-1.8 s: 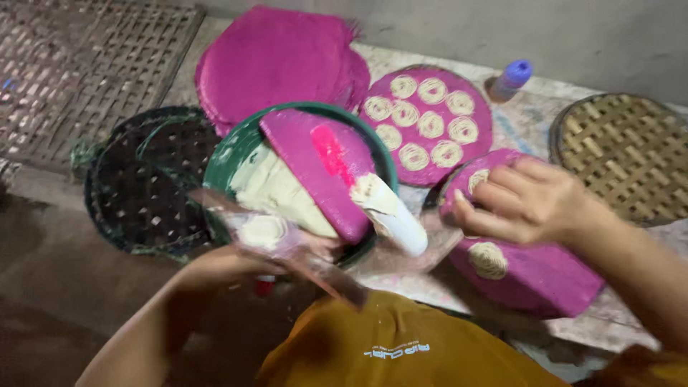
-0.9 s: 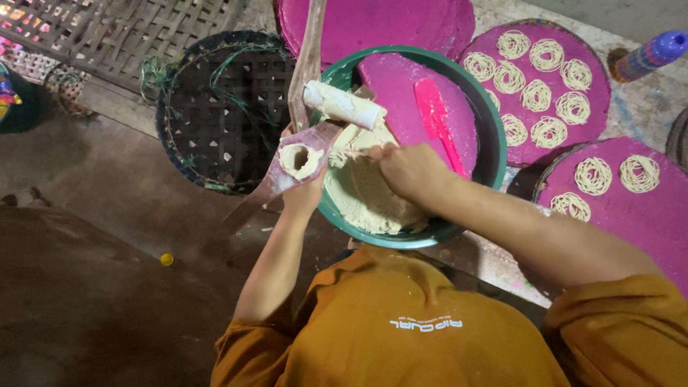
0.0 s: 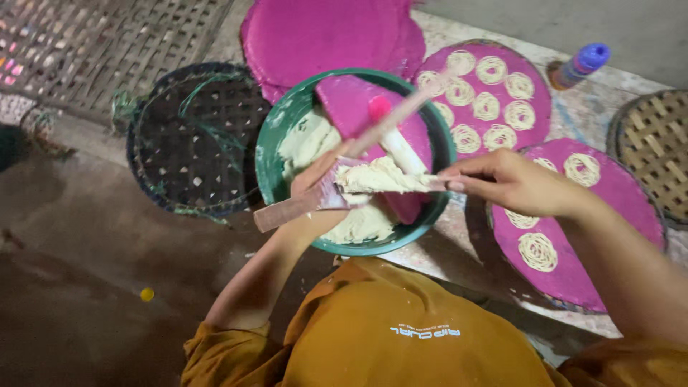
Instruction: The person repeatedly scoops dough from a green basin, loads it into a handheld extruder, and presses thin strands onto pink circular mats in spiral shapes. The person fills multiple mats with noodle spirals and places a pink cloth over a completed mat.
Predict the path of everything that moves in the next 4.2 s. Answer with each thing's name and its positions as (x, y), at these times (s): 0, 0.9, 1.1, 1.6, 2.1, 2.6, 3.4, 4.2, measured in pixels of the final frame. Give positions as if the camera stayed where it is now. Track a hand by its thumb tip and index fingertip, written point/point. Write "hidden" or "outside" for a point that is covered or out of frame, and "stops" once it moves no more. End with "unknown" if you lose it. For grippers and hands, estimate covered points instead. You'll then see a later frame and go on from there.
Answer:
wooden hand noodle extruder: (339, 177) (384, 134) (412, 133) (410, 153) (367, 166) (378, 173) (331, 128) (535, 222)
wooden dough spatula: (414, 183) (434, 184) (470, 158) (455, 175) (444, 166) (423, 183) (387, 156) hidden
left hand: (366, 194)/(348, 142) (401, 153)/(380, 110) (428, 142)/(424, 101) (412, 157)/(411, 119) (382, 178)/(384, 158) (394, 171)/(397, 152) (349, 129)/(317, 100) (490, 246)/(493, 216)
right hand: (450, 187)/(436, 182) (461, 208)/(452, 180) (484, 187)/(479, 164) (473, 191)/(464, 180) (514, 188)/(494, 161) (441, 192)/(431, 175) (407, 172)/(398, 150) (663, 241)/outside

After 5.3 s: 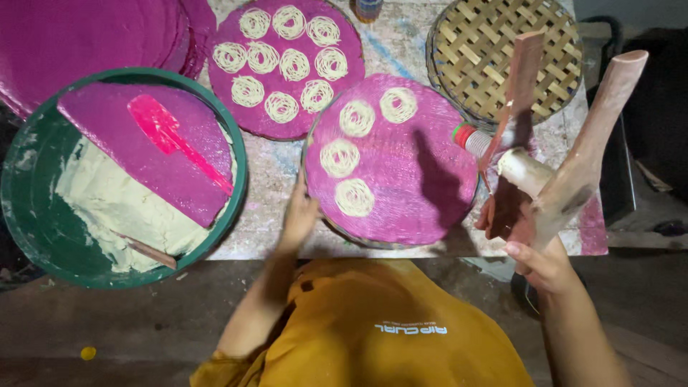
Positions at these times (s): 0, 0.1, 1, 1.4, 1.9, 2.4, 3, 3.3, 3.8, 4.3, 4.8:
wooden hand noodle extruder: (532, 177) (528, 177) (401, 182) (399, 185) (401, 175) (403, 164) (410, 174) (399, 145) (400, 141) (418, 128) (459, 126)
left hand: (318, 195)/(302, 163) (312, 184)/(302, 151) (308, 135)/(320, 122) (308, 134)/(319, 131) (312, 122)/(323, 121) (345, 165)/(358, 177) (304, 116)/(352, 94) (316, 89)/(331, 96) (319, 82)/(333, 89) (357, 85)/(381, 95) (370, 137)/(371, 107)
right hand: (509, 250)/(494, 202) (508, 249)/(493, 202) (446, 196)/(430, 227) (434, 202)/(435, 239) (438, 195)/(441, 230) (436, 184)/(425, 202) (452, 188)/(430, 216) (433, 162)/(436, 193) (432, 157)/(435, 188) (446, 143)/(447, 169) (480, 144)/(464, 173)

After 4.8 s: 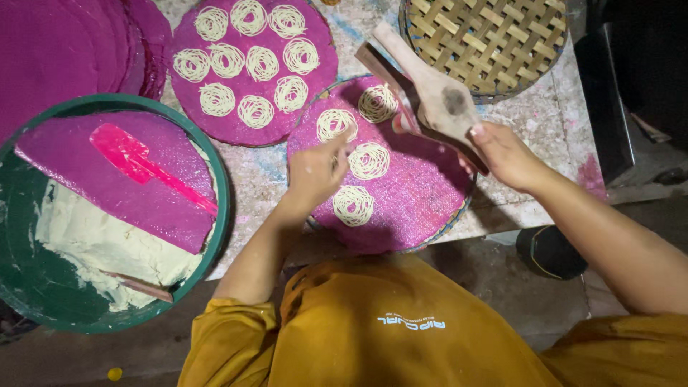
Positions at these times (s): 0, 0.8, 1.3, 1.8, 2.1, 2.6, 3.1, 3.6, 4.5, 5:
wooden hand noodle extruder: (443, 105) (453, 132) (456, 118) (461, 108) (484, 117) (412, 169) (410, 169) (423, 156) (365, 283) outside
left hand: (351, 131)/(347, 98) (369, 70)/(379, 88) (374, 60)/(384, 75) (398, 95)/(416, 111) (397, 142)/(394, 114) (318, 112)/(343, 133) (321, 113)/(342, 132) (345, 105)/(377, 117) (405, 317)/(463, 272) outside
right hand: (467, 122)/(455, 154) (485, 145)/(486, 171) (489, 134)/(494, 162) (490, 125)/(490, 151) (512, 138)/(498, 166) (447, 182)/(449, 199) (445, 181)/(451, 199) (459, 169)/(471, 190) (452, 292)/(478, 232) (365, 362)/(377, 337)

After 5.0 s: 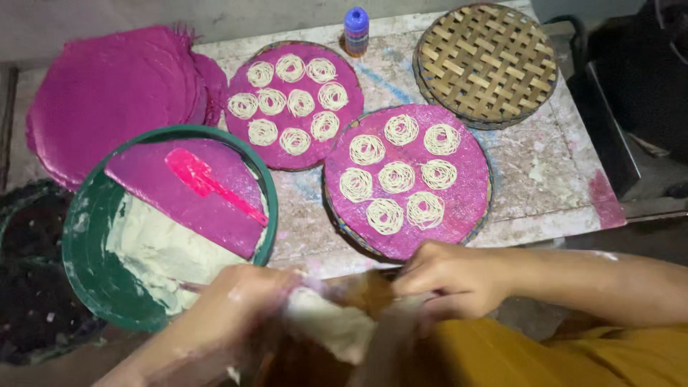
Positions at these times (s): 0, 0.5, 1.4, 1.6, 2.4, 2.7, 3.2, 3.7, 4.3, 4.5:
wooden hand noodle extruder: (349, 322) (301, 226) (55, 294) (47, 295) (89, 260) (76, 260) (131, 250) (140, 237) (130, 246) (129, 252)
wooden dough spatula: (193, 287) (193, 287) (193, 287) (182, 289) (181, 260) (219, 267) (202, 218) (153, 243) (148, 251) (136, 261)
left hand: outside/(328, 330) (270, 279)/(294, 280) (104, 292)/(92, 276) (100, 298)/(80, 292) (117, 264)/(89, 257) (107, 261)/(68, 256) (170, 248)/(121, 216) (174, 256)/(167, 234) (163, 241)/(145, 216) (162, 252)/(131, 225)
right hand: (421, 322)/(428, 305) (407, 166)/(406, 155) (254, 240)/(239, 231) (203, 290)/(211, 271) (198, 260)/(198, 250) (230, 277)/(212, 269) (210, 218)/(217, 219) (197, 235)/(169, 232) (177, 248)/(155, 236) (163, 258)/(140, 246)

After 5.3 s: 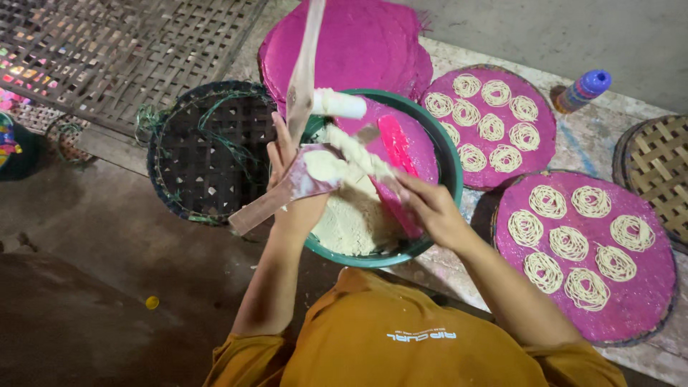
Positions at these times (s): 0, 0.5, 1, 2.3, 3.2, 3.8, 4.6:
wooden hand noodle extruder: (306, 156) (280, 116) (581, 261) outside (638, 289) (637, 290) (643, 279)
wooden dough spatula: (371, 164) (372, 220) (367, 243) stops
woven tray lined with pink mat: (584, 254) (584, 254) (584, 254) (554, 238) (578, 239) stops
left hand: (333, 166)/(316, 139) (307, 150)/(300, 134) (535, 283)/(534, 243) (501, 204)/(501, 180) (569, 206)/(577, 212) (567, 204)/(576, 211) (557, 265)/(551, 252)
right hand: (397, 196)/(385, 174) (389, 225)/(374, 202) outside outside (679, 324)/(646, 353) (677, 321)/(650, 359) outside/(646, 323)

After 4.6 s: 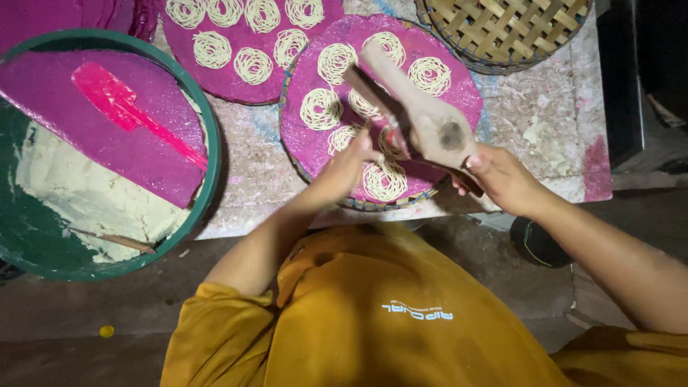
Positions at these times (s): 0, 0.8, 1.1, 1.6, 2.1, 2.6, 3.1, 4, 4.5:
wooden hand noodle extruder: (435, 131) (439, 105) (416, 119) (501, 153) (586, 188) (538, 148) (374, 129) (360, 121) (358, 103)
round pink cloth sheet: (59, 15) (59, 15) outside outside (379, 82) (373, 104) (314, 96) stops
left hand: (368, 149)/(369, 133) outside outside outside (365, 153)/(395, 125) (379, 194)/(381, 144) (249, 57)/(284, 66) (250, 60)/(273, 73) (304, 92)/(336, 107)
right hand: (474, 157)/(453, 173) (469, 158)/(422, 132) (434, 177)/(386, 144) (509, 220)/(460, 173) (586, 254)/(539, 183) (555, 207)/(499, 170) (415, 138)/(418, 182) (397, 131)/(407, 159) (394, 119)/(397, 137)

